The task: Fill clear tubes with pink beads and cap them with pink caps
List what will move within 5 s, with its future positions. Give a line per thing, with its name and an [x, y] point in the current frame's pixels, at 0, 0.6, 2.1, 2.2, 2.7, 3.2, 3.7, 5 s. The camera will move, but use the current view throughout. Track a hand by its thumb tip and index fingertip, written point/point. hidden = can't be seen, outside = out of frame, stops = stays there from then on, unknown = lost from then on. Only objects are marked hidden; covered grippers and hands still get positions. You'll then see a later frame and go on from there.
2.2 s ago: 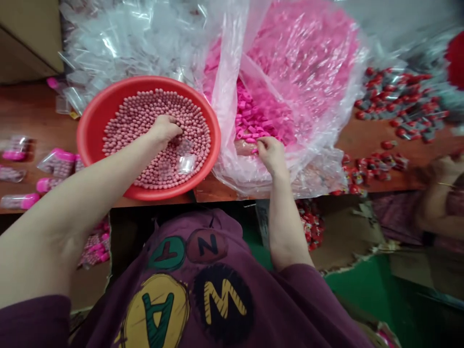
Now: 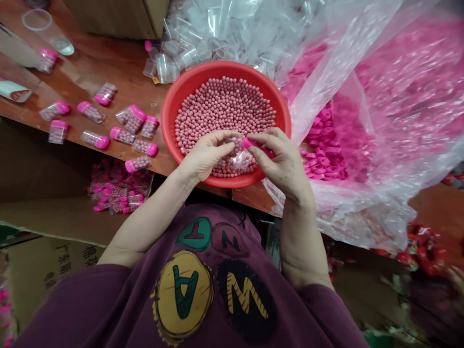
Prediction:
clear plastic tube: [236, 147] [235, 140] [237, 144] [236, 146] [239, 151] [180, 133] [122, 116] [122, 116]
pink cap: [246, 142] [246, 128] [246, 138] [244, 138] [245, 143] [181, 134] [118, 126] [118, 126]
left hand: [237, 145]/[240, 136] [234, 145]/[239, 130] [245, 142]/[240, 136] [245, 141]/[240, 136] [248, 146]/[245, 141] [138, 104]/[126, 84] [229, 148]/[237, 138] [234, 150]/[239, 133]
right hand: [248, 146]/[242, 140] [247, 131]/[244, 122] [230, 154]/[242, 125] [225, 155]/[243, 123] [228, 155]/[241, 130] [224, 151]/[225, 141] [231, 137]/[229, 138] [269, 126]/[276, 116]

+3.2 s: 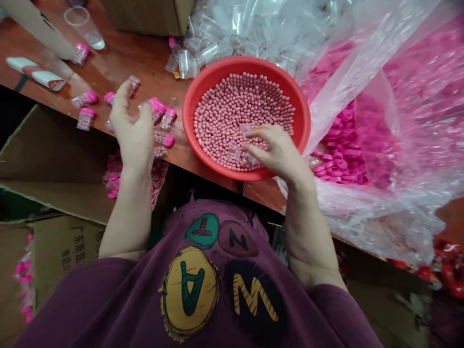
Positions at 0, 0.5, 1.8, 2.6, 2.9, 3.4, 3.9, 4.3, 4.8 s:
clear plastic tube: [200, 127] [145, 106] stops
pink cap: [200, 127] [140, 116] stops
pink cap: hidden hidden [282, 126] [268, 114] [254, 118] [251, 122] [253, 125] [251, 127] [246, 129]
left hand: [165, 93]/[155, 74] [246, 142]/[256, 132] [253, 143]/[259, 126] [240, 124]/[247, 115] [245, 123]/[253, 122] [253, 122]/[253, 128] [252, 121]/[253, 125] [255, 127]/[252, 132] [257, 125]/[253, 131]
right hand: [241, 146]/[242, 136] [252, 129]/[247, 132] [290, 121]/[297, 112] [260, 118]/[263, 121] [254, 121]/[255, 115] [258, 121]/[252, 124] [262, 130]/[256, 115] [239, 147]/[245, 121] [233, 145]/[241, 121]

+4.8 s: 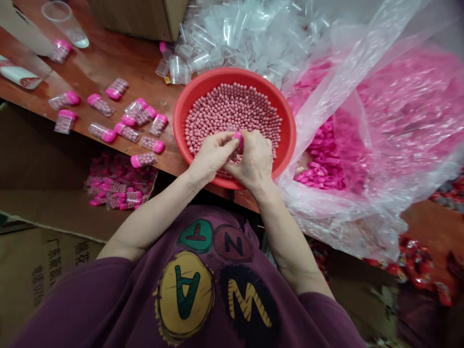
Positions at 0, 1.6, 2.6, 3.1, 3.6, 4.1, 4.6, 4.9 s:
clear plastic tube: [235, 146] [143, 122] stops
pink cap: [237, 136] [147, 115] stops
clear plastic tube: hidden [250, 149] [265, 144] [249, 148] [247, 141] [243, 141] [245, 142] [241, 145]
pink cap: hidden hidden [308, 160] [264, 135] [252, 134] [258, 132] [255, 136] [254, 138]
left hand: [247, 135]/[244, 141] [248, 148]/[248, 148] [264, 153]/[266, 153] [252, 147]/[257, 144] [250, 137]/[249, 140] [246, 141]/[248, 140] [246, 151]/[251, 136] [242, 130]/[249, 135]
right hand: [224, 153]/[232, 130] [324, 181]/[317, 177] [304, 164]/[308, 156] [272, 141]/[265, 127] [255, 145]/[257, 125] [260, 138]/[255, 127] [261, 141]/[255, 132] [260, 141]/[250, 136]

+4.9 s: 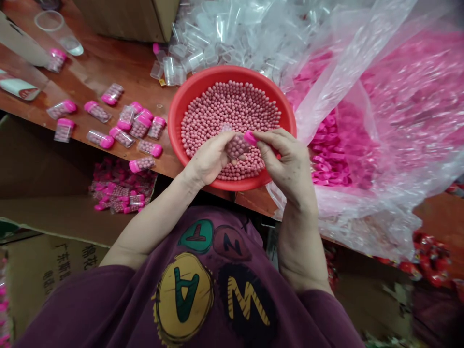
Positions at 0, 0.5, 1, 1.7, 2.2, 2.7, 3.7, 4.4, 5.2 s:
clear plastic tube: [238, 145] [238, 148] [241, 147] [241, 148] [243, 146] [241, 148] [236, 152] [196, 124] [150, 134]
pink cap: [250, 138] [261, 133] [247, 137] [247, 143] [253, 142] [246, 143] [241, 143] [203, 113] [155, 126]
clear plastic tube: [226, 129] [226, 129] [226, 129] [226, 129] [226, 129] [226, 129] [226, 129] [226, 129] [239, 126]
left hand: [237, 130]/[245, 135] [241, 133]/[245, 138] [248, 140]/[245, 142] [251, 142]/[248, 144] [248, 140]/[247, 140] [250, 143]/[247, 144] [245, 146]/[243, 143] [203, 117]/[198, 112] [241, 134]/[247, 126]
right hand: [256, 141]/[246, 136] [265, 137]/[257, 128] [254, 141]/[245, 134] [252, 146]/[245, 137] [258, 145]/[252, 133] [253, 146]/[244, 138] [230, 158]/[240, 137] [234, 151]/[245, 122] [245, 123]/[242, 129]

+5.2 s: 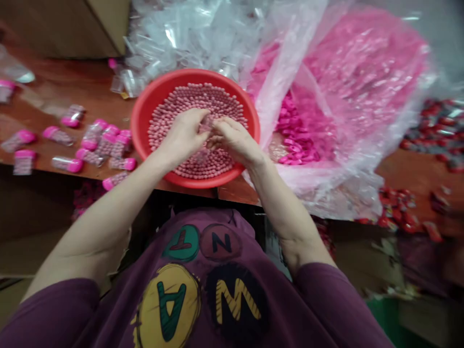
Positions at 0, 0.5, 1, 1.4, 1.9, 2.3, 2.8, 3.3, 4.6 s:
clear plastic tube: [207, 125] [230, 136] [228, 133] [209, 147] [204, 146] [205, 148] [206, 149] [206, 150] [203, 152]
pink cap: hidden hidden [280, 145] [264, 115] [210, 129] [205, 134] [211, 135] [205, 138] [205, 135]
left hand: [209, 131]/[214, 123] [225, 146]/[222, 140] [233, 139]/[232, 129] [212, 144]/[214, 138] [212, 138]/[215, 141] [212, 142]/[214, 144] [213, 140]/[212, 143] [213, 143]/[216, 145] [208, 136]/[211, 145]
right hand: [208, 121]/[208, 127] [302, 161]/[304, 158] [276, 146]/[281, 133] [256, 128]/[266, 111] [218, 134]/[213, 125] [219, 144]/[212, 144] [222, 147]/[212, 133] [219, 145]/[211, 142] [215, 141]/[213, 139]

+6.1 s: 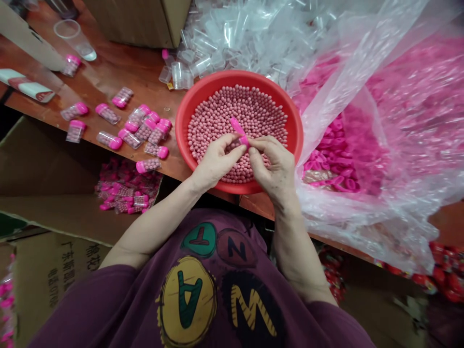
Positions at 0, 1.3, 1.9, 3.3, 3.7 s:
clear plastic tube: [236, 147] [247, 155] [249, 158] [143, 141] hidden
pink cap: [241, 133] [254, 146] [253, 148] [148, 147] hidden
left hand: [251, 145]/[249, 142] [261, 158]/[254, 149] [270, 154]/[264, 158] [249, 158]/[248, 153] [239, 158]/[243, 164]
right hand: [253, 149]/[245, 147] [237, 165]/[257, 135] [235, 165]/[250, 136] [319, 161]/[319, 157] [302, 168]/[299, 164]

